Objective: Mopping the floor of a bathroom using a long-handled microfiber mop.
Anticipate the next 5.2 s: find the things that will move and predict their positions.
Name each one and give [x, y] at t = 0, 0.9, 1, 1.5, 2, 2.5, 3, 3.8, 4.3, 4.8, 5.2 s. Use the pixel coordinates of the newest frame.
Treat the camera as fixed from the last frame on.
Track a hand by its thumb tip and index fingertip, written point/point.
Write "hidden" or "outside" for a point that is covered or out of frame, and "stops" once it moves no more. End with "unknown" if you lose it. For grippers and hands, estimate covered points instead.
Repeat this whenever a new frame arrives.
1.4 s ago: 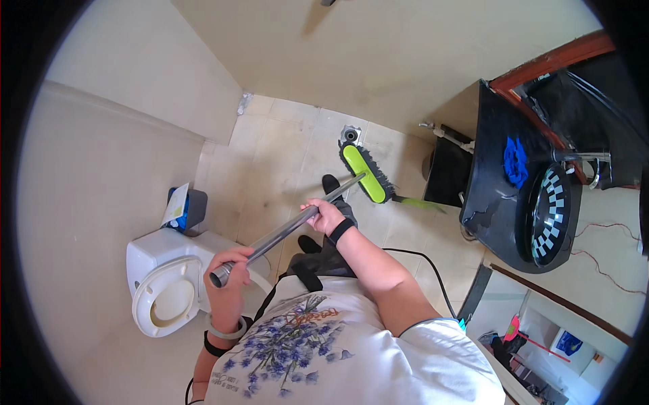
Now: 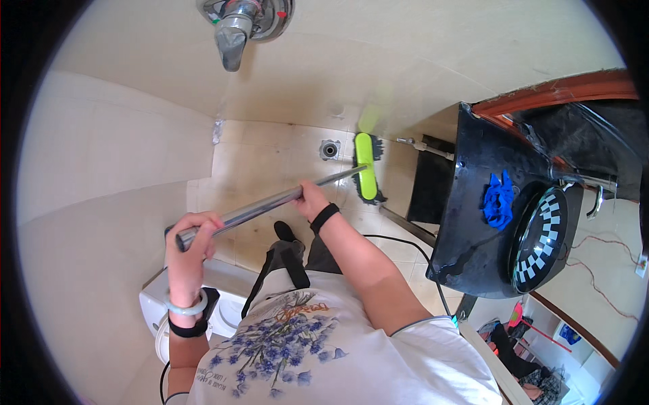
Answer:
long-handled mop with lime green head: [322, 182] [302, 203] [294, 205] [204, 233] [210, 211] [242, 190] [302, 197] [300, 239] [326, 226] [287, 224] [292, 246]
left hand: [210, 225]/[214, 228] [221, 259]/[224, 260] [210, 266]/[211, 269] [163, 355]/[156, 347] [242, 271]/[234, 247] [262, 180]/[277, 182] [348, 200]/[348, 215] [323, 245]/[336, 260] [349, 227]/[353, 239] [280, 226]/[291, 226] [285, 305]/[302, 298]
right hand: [297, 180]/[296, 183] [306, 195]/[307, 196] [296, 199]/[296, 201] [218, 234]/[219, 239] [234, 202]/[235, 200] [282, 225]/[277, 214] [370, 257]/[373, 251] [332, 330]/[337, 329] [369, 299]/[374, 291] [344, 283]/[338, 271] [296, 229]/[288, 236]

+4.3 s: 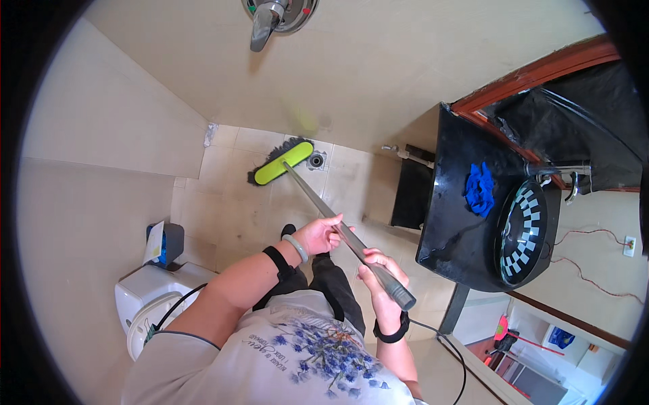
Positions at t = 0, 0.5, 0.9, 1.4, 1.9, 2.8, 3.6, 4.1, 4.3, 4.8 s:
long-handled mop with lime green head: [319, 205] [281, 201] [285, 221] [304, 231] [330, 222] [314, 228] [322, 243] [300, 266] [285, 289] [277, 301]
left hand: [340, 213]/[343, 225] [275, 201]/[285, 204] [278, 271]/[296, 267] [275, 327]/[282, 317] [306, 263]/[307, 267] [284, 296]/[289, 291] [262, 308]/[263, 298] [263, 370]/[273, 369] [246, 401]/[252, 391] [272, 400]/[261, 384]
right hand: [363, 271]/[369, 262] [337, 259]/[331, 248] [288, 213]/[279, 221] [286, 243]/[284, 249] [324, 216]/[327, 221] [306, 230]/[309, 234] [314, 233]/[311, 236] [295, 259]/[295, 263] [276, 288]/[276, 294] [270, 320]/[270, 323]

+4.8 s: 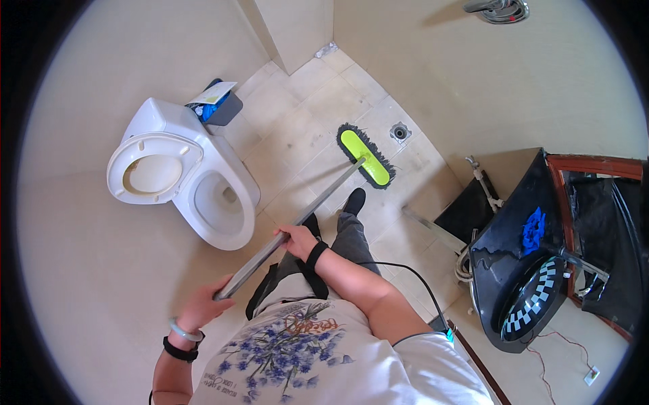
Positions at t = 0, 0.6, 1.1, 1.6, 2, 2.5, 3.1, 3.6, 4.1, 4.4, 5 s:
long-handled mop with lime green head: [314, 207] [350, 200] [326, 211] [336, 201] [318, 217] [326, 213] [328, 218] [341, 199] [400, 166] [443, 208] [456, 298]
left hand: [233, 305]/[232, 278] [270, 281]/[275, 254] [251, 304]/[257, 281] [272, 282]/[280, 258] [234, 311]/[242, 287] [242, 308]/[236, 303] [261, 346]/[253, 345] [267, 356]/[260, 356] [246, 321]/[242, 320] [236, 292]/[232, 290] [250, 280]/[249, 264]
right hand: [282, 225]/[280, 228] [326, 210]/[324, 210] [296, 228]/[294, 231] [321, 209]/[317, 210] [285, 231]/[283, 233] [306, 220]/[303, 222] [302, 255]/[299, 252] [297, 267]/[298, 268] [310, 291]/[310, 283] [341, 295]/[339, 289] [415, 298]/[408, 303]

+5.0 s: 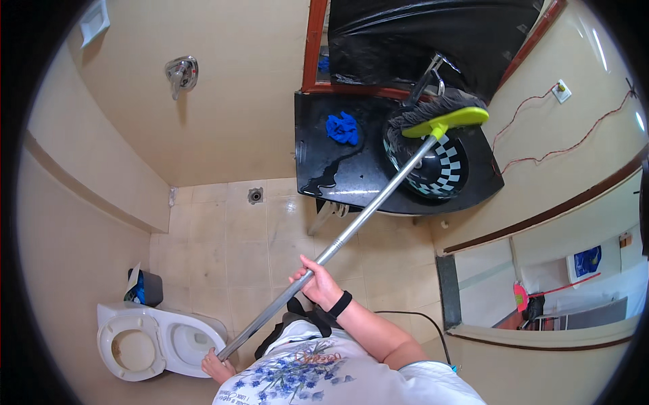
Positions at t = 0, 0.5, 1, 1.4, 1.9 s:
long-handled mop with lime green head: [353, 227] [371, 231] [347, 216] [253, 230] [251, 281]
left hand: [225, 361]/[213, 350] [237, 373]/[232, 370] [291, 393]/[285, 394] outside [276, 389]/[273, 389]
right hand: [303, 259]/[305, 267] [315, 279]/[321, 284] [306, 309]/[313, 311] [246, 327]/[253, 328] [257, 317]/[258, 321]

